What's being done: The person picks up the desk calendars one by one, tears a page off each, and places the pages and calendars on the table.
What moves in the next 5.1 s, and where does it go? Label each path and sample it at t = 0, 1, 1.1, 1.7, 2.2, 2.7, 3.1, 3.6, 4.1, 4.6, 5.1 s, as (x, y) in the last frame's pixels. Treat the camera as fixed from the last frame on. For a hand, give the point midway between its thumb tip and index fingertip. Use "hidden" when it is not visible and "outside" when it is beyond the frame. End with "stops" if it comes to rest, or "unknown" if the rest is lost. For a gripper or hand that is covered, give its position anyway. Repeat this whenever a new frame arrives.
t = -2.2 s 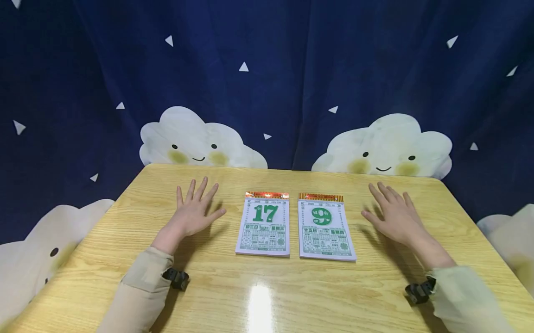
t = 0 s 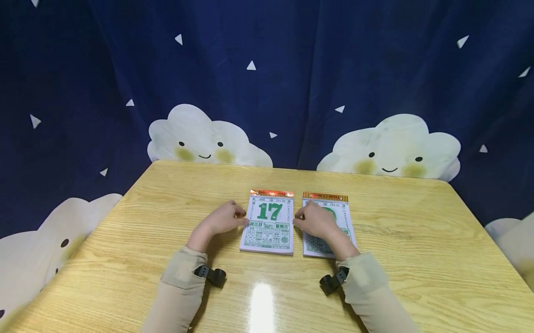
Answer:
tear-off calendar with red and gold binding: (269, 221) (272, 213) (273, 209) (274, 198) (282, 191) (287, 189) (286, 188) (284, 187) (284, 188) stops
calendar page with green 17: (269, 223) (272, 215) (273, 212) (274, 201) (282, 193) (287, 193) (286, 191) (284, 190) (285, 189) (285, 182) (299, 180)
left hand: (249, 218) (254, 209) (253, 206) (251, 195) (258, 189) (264, 188) (262, 187) stops
right hand: (297, 220) (299, 210) (299, 206) (301, 195) (310, 187) (316, 183) (290, 216) (285, 223) (289, 222) (303, 200) (320, 182)

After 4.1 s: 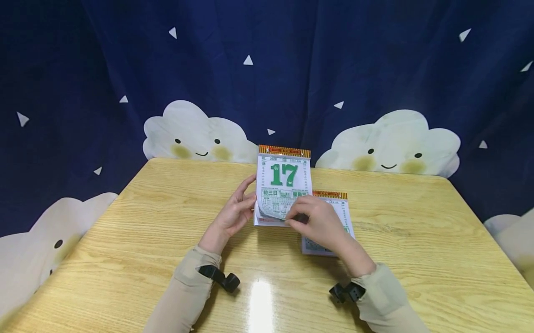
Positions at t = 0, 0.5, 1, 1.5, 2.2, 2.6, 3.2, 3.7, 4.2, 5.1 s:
calendar page with green 17: (284, 187) (284, 180) (298, 178) (305, 172) (308, 170) (310, 167) (307, 166) (309, 161) (313, 161) (314, 160)
right hand: (288, 221) (302, 198) (320, 180) (328, 173) (325, 159) (326, 155) (329, 160) (336, 155) (337, 155) (339, 149)

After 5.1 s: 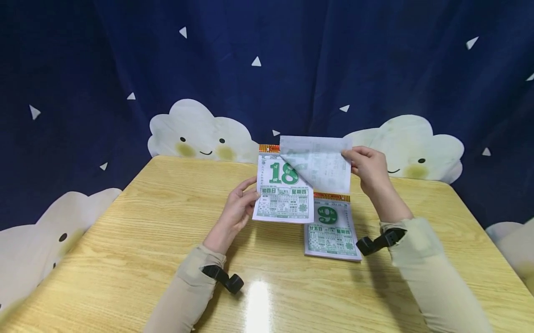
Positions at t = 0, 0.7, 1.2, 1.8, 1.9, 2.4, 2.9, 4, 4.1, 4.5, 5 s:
tear-off calendar with red and gold binding: (284, 184) (286, 193) (278, 183) (266, 184) (263, 184) (252, 194) (245, 206) (234, 211) (234, 211) (232, 212) (229, 212)
calendar page with green 17: (319, 162) (323, 169) (329, 155) (347, 153) (352, 151) (340, 163) (320, 176) (281, 206) (281, 208) (271, 210) (277, 219)
left hand: (261, 186) (264, 190) (258, 186) (247, 185) (243, 185) (231, 191) (225, 200) (217, 203) (216, 203) (214, 205) (209, 206)
right hand: (344, 151) (348, 149) (358, 151) (381, 146) (385, 146) (367, 155) (341, 163) (281, 217) (278, 224) (265, 238) (262, 240)

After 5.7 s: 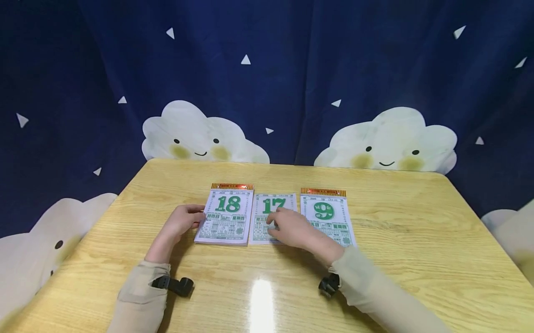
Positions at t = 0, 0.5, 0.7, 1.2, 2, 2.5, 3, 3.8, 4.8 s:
tear-off calendar with red and gold binding: (327, 221) (327, 221) (327, 221) (327, 221) (327, 221) (327, 221) (330, 215) (317, 197) (307, 191)
calendar page with green 9: (327, 223) (327, 223) (327, 223) (327, 223) (327, 223) (327, 223) (330, 218) (317, 200) (307, 192)
left hand: (207, 211) (234, 199) (251, 198) (285, 208) (305, 215) (307, 212) (310, 204) (292, 181) (283, 178)
right hand: (270, 228) (302, 214) (313, 212) (334, 210) (350, 217) (352, 214) (356, 206) (347, 188) (305, 225)

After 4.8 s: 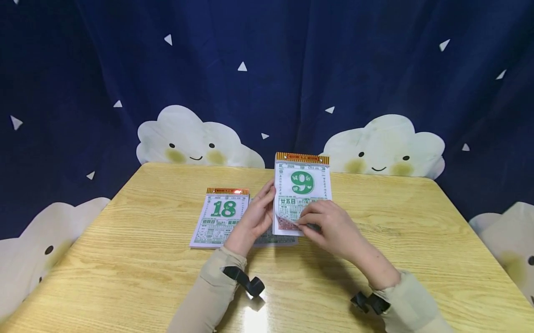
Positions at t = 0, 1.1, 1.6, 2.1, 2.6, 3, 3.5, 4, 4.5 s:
tear-off calendar with red and gold binding: (303, 194) (303, 205) (300, 201) (298, 201) (301, 206) (306, 204) stops
calendar page with green 9: (303, 195) (325, 186) (329, 185) (338, 182) (331, 210) (306, 206) (305, 202) (304, 202) (305, 190)
right hand: (301, 227) (341, 174) (353, 177) (365, 175) (364, 167) (338, 190) (292, 233) (293, 230) (317, 204)

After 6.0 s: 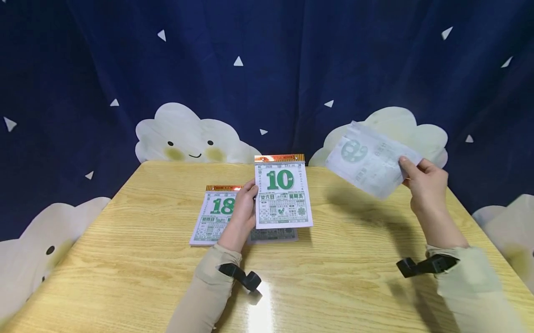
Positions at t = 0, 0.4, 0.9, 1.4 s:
tear-off calendar with red and gold binding: (282, 191) (292, 202) (299, 212) (308, 217)
calendar page with green 9: (371, 160) (377, 168) (385, 179) (373, 190)
left hand: (262, 180) (272, 188) (281, 195) (289, 203)
right hand: (401, 155) (406, 163) (408, 171) (383, 193)

